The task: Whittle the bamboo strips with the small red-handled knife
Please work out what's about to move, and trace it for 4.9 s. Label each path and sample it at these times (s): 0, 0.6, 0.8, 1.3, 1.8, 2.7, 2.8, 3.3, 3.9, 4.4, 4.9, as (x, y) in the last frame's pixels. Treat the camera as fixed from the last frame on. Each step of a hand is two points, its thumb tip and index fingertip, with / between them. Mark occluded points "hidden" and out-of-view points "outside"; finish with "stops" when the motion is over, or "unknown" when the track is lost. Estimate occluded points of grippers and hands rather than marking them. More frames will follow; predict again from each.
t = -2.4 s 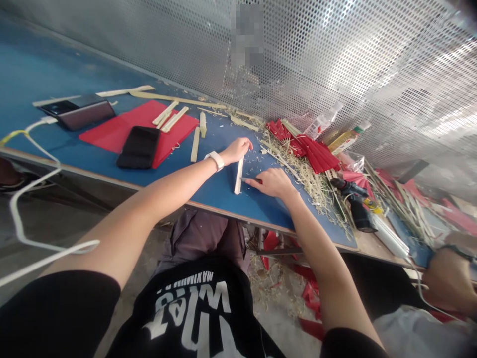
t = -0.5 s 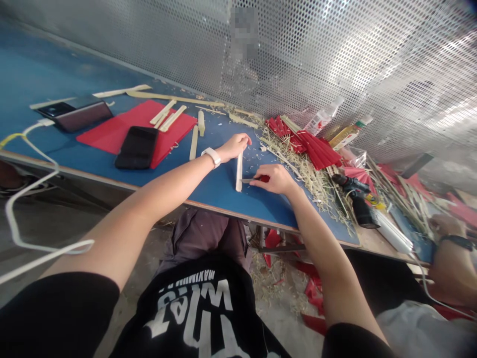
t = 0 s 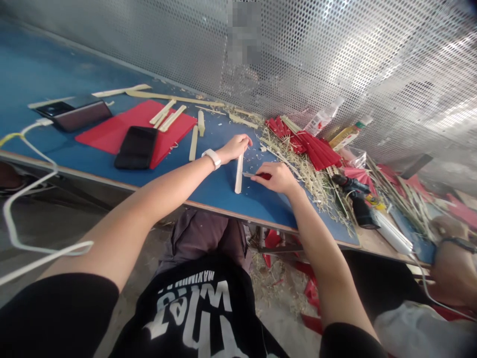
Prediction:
right hand: (250, 176)/(256, 180) (248, 174)/(255, 178) (248, 171)/(255, 174) (249, 172)/(255, 176) (247, 173)/(254, 176) (247, 172)/(254, 176) (246, 172)/(253, 176) (245, 170)/(253, 174) (248, 171)/(255, 175) (246, 171)/(254, 176) (248, 165)/(255, 169)

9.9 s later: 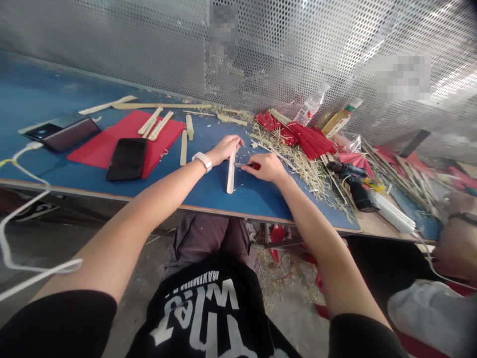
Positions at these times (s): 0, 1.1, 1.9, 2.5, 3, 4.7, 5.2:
flat bamboo strip: (231, 171) (231, 171) (231, 174) (223, 136) (218, 96) (225, 158) (227, 156)
small red-handled knife: (253, 166) (255, 160) (254, 160) (277, 150) (283, 146) (245, 164) (249, 159)
left hand: (239, 137)/(243, 146) (240, 138)/(244, 147) (242, 138)/(246, 150) (215, 111)/(222, 117) (189, 103)/(195, 108) (224, 101)/(223, 132) (223, 105)/(218, 132)
right hand: (241, 167)/(250, 169) (242, 159)/(252, 164) (240, 159)/(250, 165) (266, 140)/(269, 152) (275, 135)/(275, 149) (232, 165)/(241, 169) (235, 158)/(243, 164)

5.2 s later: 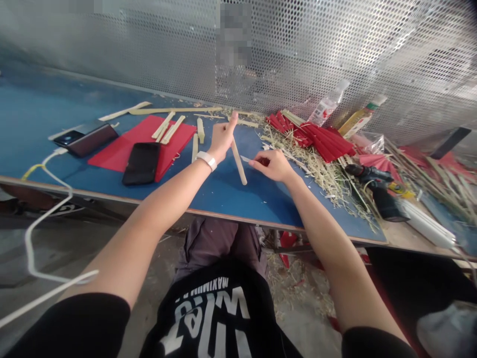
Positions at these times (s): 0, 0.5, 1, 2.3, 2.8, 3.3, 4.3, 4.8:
flat bamboo strip: (238, 159) (240, 160) (232, 161) (237, 140) (244, 132) (248, 134) (251, 139) (249, 134)
left hand: (235, 108)/(229, 134) (247, 115)/(232, 134) (241, 103)/(234, 132) (214, 94)/(220, 125) (224, 95)/(225, 127) (230, 99)/(228, 128) (247, 116)/(236, 136) (228, 97)/(232, 129)
right hand: (246, 161)/(254, 168) (251, 156)/(262, 167) (255, 166)/(259, 165) (247, 157)/(248, 158) (262, 144)/(268, 131) (263, 151)/(270, 116) (260, 154)/(267, 127) (259, 147)/(264, 151)

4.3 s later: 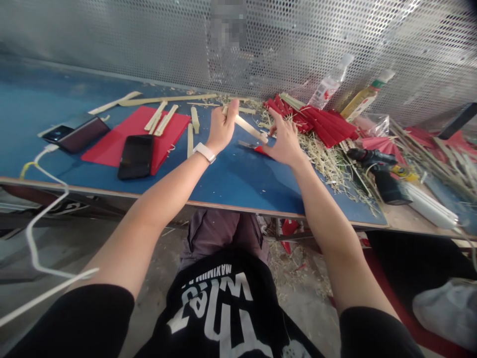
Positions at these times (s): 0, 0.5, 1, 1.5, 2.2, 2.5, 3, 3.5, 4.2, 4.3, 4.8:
flat bamboo strip: (247, 126) (245, 120) (265, 88) (242, 120) (242, 105) (250, 108) (232, 99) (242, 108) (248, 114) (248, 114) (258, 126)
small red-handled knife: (259, 149) (259, 149) (259, 149) (259, 149) (259, 149) (259, 150) (263, 145) (274, 123) (267, 121) (267, 121) (272, 118)
left hand: (241, 101)/(231, 123) (219, 79)/(226, 116) (209, 75)/(229, 109) (229, 88)/(236, 111) (247, 127)/(247, 111) (247, 126)/(245, 118) (234, 115)/(236, 114) (248, 109)/(253, 116) (256, 117)/(261, 112) (255, 116)/(260, 114) (263, 129)/(267, 123)
right hand: (258, 142)/(263, 113) (256, 135)/(261, 138) (281, 115)/(268, 124) (266, 121)/(271, 137) (254, 137)/(257, 136) (257, 143)/(257, 142) (259, 149)/(260, 147) (276, 115)/(268, 115) (271, 119)/(252, 118) (271, 120)/(252, 117) (262, 124)/(257, 118)

